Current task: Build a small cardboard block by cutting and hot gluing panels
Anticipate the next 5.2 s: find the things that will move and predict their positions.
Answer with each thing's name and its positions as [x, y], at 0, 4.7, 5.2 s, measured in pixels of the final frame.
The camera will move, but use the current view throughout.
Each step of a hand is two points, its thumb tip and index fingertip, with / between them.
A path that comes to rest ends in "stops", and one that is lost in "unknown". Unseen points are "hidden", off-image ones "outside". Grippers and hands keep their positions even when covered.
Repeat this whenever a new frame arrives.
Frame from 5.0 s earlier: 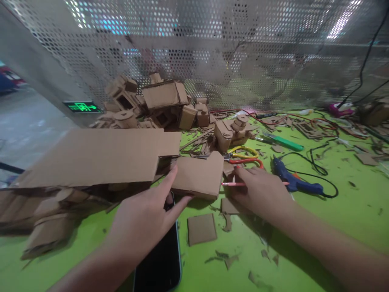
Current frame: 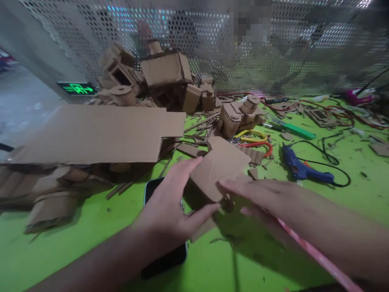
pink pencil: hidden [286, 181] [286, 172]
flat camera-shaped cardboard box: [219, 169] [207, 156] [207, 156]
left hand: [212, 202]/[201, 160] [225, 223]/[228, 214] [228, 241]/[227, 220]

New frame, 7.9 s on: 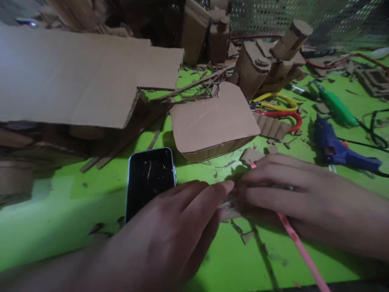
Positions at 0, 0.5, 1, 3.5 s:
pink pencil: [291, 231] [279, 223] [279, 223] [288, 171]
small square cardboard panel: [229, 208] [227, 199] [226, 200] [223, 201]
left hand: [219, 213]/[233, 202] [210, 212]/[219, 209] [213, 211]/[213, 222] [206, 208]/[217, 209]
right hand: [255, 211]/[237, 203] [250, 223]/[237, 200] [257, 208]/[236, 207] [234, 191]/[230, 189]

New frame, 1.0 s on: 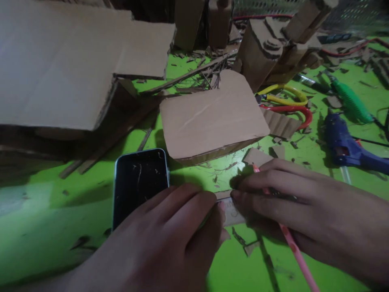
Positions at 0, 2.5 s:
pink pencil: [289, 238] [306, 182]
left hand: [213, 222]/[213, 235] [205, 218]/[217, 218]
right hand: [263, 218]/[238, 216] [237, 203]/[233, 200]

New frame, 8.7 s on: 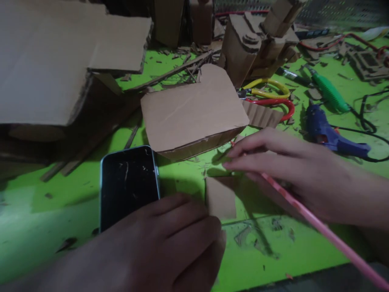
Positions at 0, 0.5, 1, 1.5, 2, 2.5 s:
pink pencil: [307, 215] [314, 196] [324, 168] [321, 158] [321, 153] [325, 153]

